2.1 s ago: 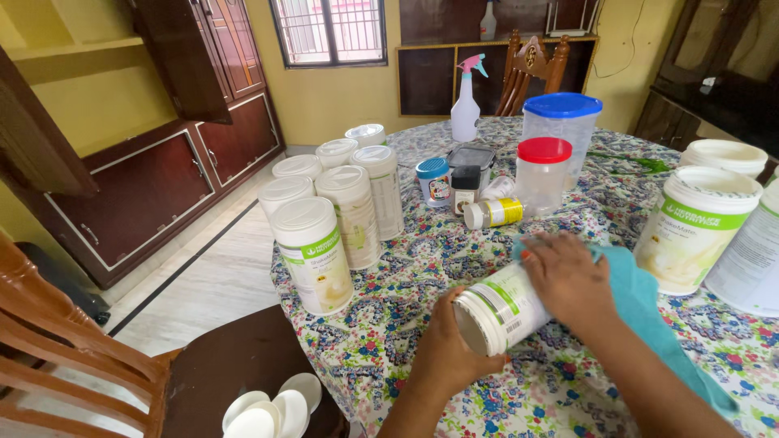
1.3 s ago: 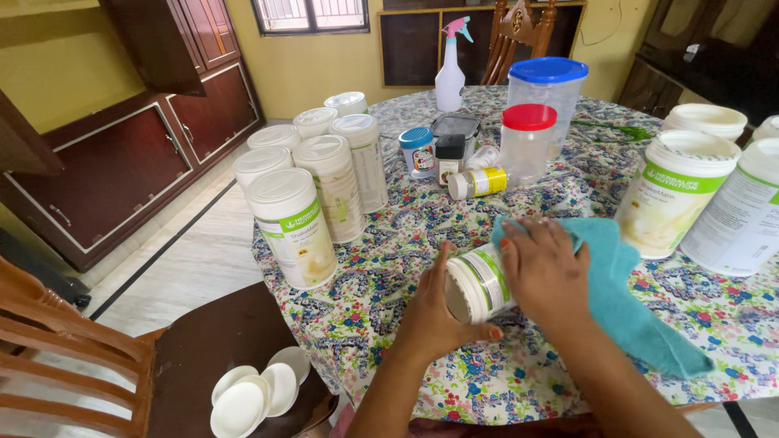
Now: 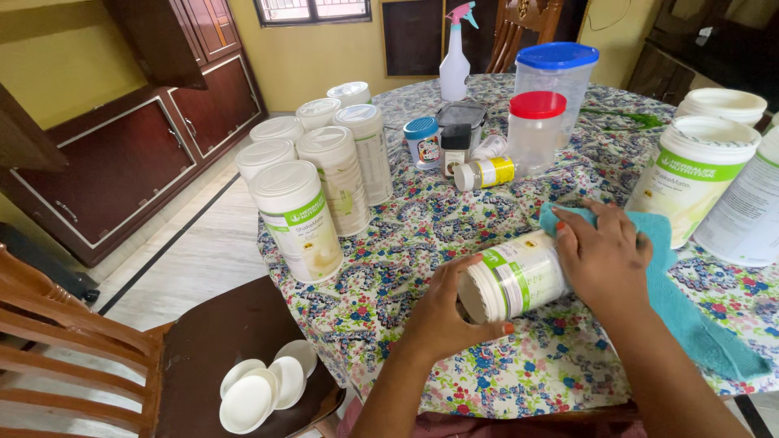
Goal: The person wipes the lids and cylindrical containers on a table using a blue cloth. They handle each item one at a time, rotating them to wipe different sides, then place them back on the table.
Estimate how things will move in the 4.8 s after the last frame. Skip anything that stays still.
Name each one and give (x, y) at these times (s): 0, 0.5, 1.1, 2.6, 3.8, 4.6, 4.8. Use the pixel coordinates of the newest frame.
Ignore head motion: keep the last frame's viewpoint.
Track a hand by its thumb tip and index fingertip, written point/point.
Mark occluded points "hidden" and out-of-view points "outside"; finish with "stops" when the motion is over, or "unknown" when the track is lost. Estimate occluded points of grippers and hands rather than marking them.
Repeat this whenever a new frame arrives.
white and green Herbalife canister: (517, 276) (521, 278) (525, 279) (526, 287) (539, 285) (546, 292) (546, 291)
blue cloth: (663, 282) (569, 285) (674, 281) (663, 279) (698, 292) (708, 291) (714, 316)
left hand: (501, 329)/(474, 256) (492, 308)/(473, 264) (506, 329)/(470, 254) (495, 337)/(488, 264) (510, 334)/(474, 257) (505, 344)/(494, 272) (511, 340)/(493, 271)
right hand: (560, 233)/(558, 210) (458, 291)/(472, 273) (572, 227)/(579, 208) (523, 235)/(541, 224) (575, 231)/(584, 215) (560, 236)/(567, 226) (584, 270)/(595, 234)

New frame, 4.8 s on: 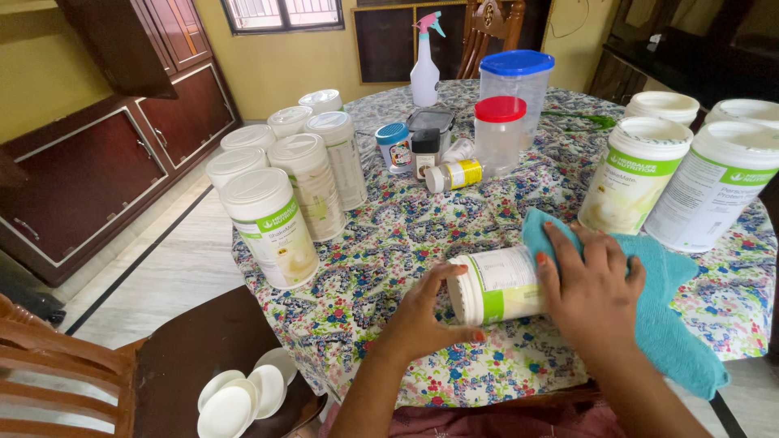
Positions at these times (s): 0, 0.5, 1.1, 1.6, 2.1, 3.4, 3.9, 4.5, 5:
white and green Herbalife canister: (509, 285) (471, 307) (503, 270) (505, 289) (561, 253) (512, 282) (484, 295) (547, 262) (505, 290)
blue cloth: (651, 298) (591, 295) (622, 313) (643, 283) (588, 318) (670, 316) (609, 297) (590, 327) (656, 303)
left hand: (479, 333)/(460, 269) (471, 339)/(457, 267) (479, 323)/(443, 258) (478, 342)/(461, 264) (476, 333)/(456, 274) (483, 324)/(466, 272) (481, 333)/(460, 264) stops
right hand: (541, 264)/(549, 229) (470, 283)/(470, 254) (518, 320)/(525, 277) (520, 229)/(526, 228) (468, 313)/(463, 280) (561, 259)/(564, 233) (494, 270)/(491, 247) (480, 307)/(477, 275) (557, 239)/(566, 224)

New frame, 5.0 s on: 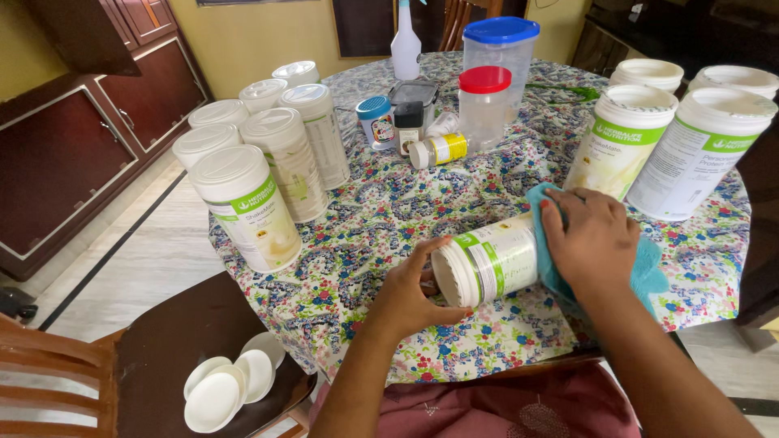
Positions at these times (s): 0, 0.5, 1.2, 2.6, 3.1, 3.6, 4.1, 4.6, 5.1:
white and green Herbalife canister: (491, 260) (484, 262) (443, 251) (439, 248) (464, 262) (463, 260) (468, 263) (462, 242) (446, 257)
blue cloth: (639, 265) (614, 255) (613, 317) (577, 315) (514, 274) (510, 270) (520, 275) (580, 307) (489, 230)
left hand: (470, 312)/(447, 236) (457, 315)/(457, 249) (398, 234)/(375, 218) (447, 265)/(425, 223) (473, 283)/(440, 228) (466, 278)/(437, 227) (475, 286)/(443, 231) (476, 286)/(438, 229) (454, 270)/(425, 224)
right hand: (542, 206)/(551, 190) (499, 219)/(501, 209) (509, 279)/(522, 255) (463, 286)/(452, 229) (499, 264)/(488, 230) (511, 252)/(502, 206) (533, 239)/(523, 204) (490, 285)/(468, 247) (476, 253)/(504, 206)

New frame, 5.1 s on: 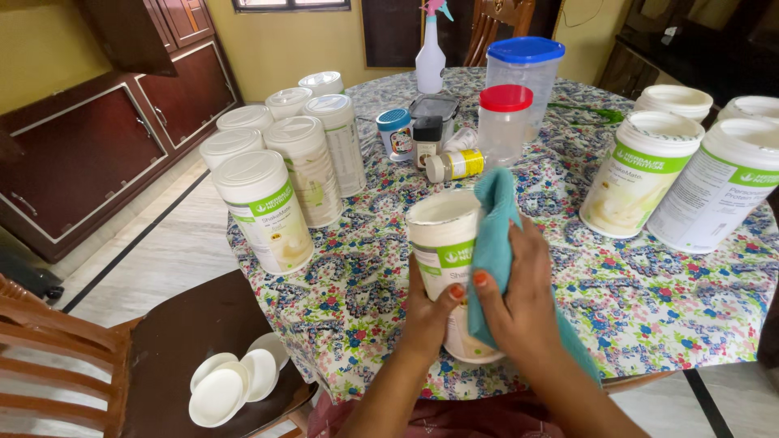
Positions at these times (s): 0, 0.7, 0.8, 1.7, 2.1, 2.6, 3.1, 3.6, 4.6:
white and green Herbalife canister: (453, 273) (457, 300) (455, 287) (454, 273) (413, 230) (444, 321) (427, 265) (420, 241) (488, 228)
blue cloth: (497, 249) (466, 219) (486, 236) (517, 259) (449, 263) (421, 223) (476, 217) (525, 266) (690, 320)
left hand: (460, 286)/(435, 239) (435, 274)/(446, 243) (431, 272)/(439, 242) (453, 285)/(428, 238) (425, 265)/(419, 238) (425, 266)/(430, 237) (423, 263)/(400, 237) (442, 263)/(365, 219) (512, 342)/(491, 332)
right hand: (482, 272)/(513, 227) (454, 254)/(476, 196) (468, 250)/(501, 194) (515, 283)/(549, 242) (432, 332)/(451, 274) (439, 286)/(446, 238) (475, 277)/(485, 222) (540, 275)/(560, 223) outside

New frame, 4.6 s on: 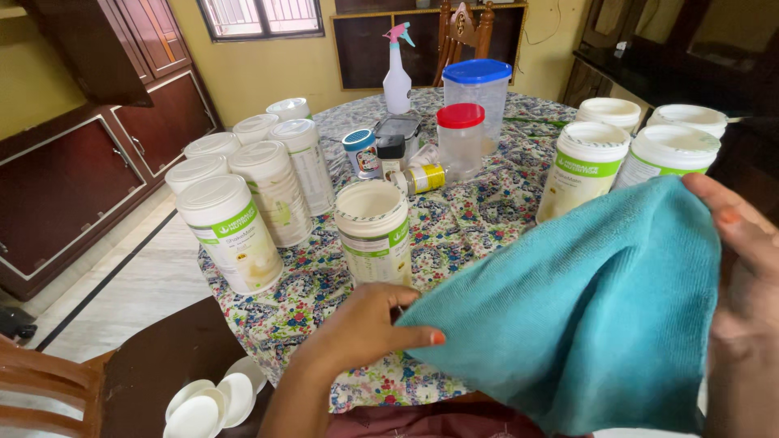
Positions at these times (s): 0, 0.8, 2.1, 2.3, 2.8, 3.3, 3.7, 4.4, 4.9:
blue cloth: (590, 304) (581, 354) (563, 346) (564, 338) (518, 306) (474, 289) (490, 305) (555, 328) (486, 303)
left hand: (438, 337)/(426, 330) (436, 289)/(435, 273) (441, 332)/(436, 294) (427, 322)/(399, 264) (411, 299)/(377, 234) (452, 310)/(422, 258) (338, 291)/(340, 281) (512, 372)/(499, 318) (508, 361)/(518, 334)
right hand: (715, 216)/(681, 192) (704, 314)/(716, 279) (721, 305)/(725, 287) (740, 311)/(759, 283) (618, 296)/(633, 238) (488, 337)/(474, 320) (636, 286)/(615, 272) (623, 309)/(633, 285) (530, 289)/(515, 252)

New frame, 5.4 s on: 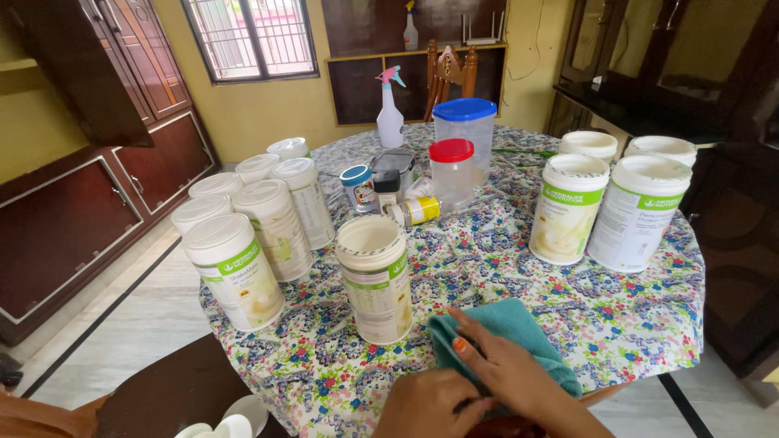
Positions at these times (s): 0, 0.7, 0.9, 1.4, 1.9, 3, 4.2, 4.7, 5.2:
white and green Herbalife canister: (376, 280) (376, 280) (376, 280) (387, 279) (410, 303) (435, 351) (430, 343) (437, 341) (428, 327)
blue cloth: (509, 341) (505, 351) (534, 297) (455, 309) (480, 280) (449, 235) (411, 255) (477, 280) (439, 243)
left hand: (482, 411)/(473, 398) (413, 331)/(350, 308) (404, 314)/(318, 276) (401, 318)/(388, 299) (412, 324)/(392, 297) (426, 338)/(419, 298) (432, 355)/(417, 302) (409, 358)/(428, 310) (427, 352)/(410, 304)
right hand: (460, 346)/(457, 310) (529, 324)/(526, 315) (561, 287)/(554, 272) (421, 379)/(422, 320) (504, 252)/(497, 242) (406, 288)/(396, 254) (399, 252)/(421, 246) (462, 243)/(463, 235) (452, 280)/(461, 240)

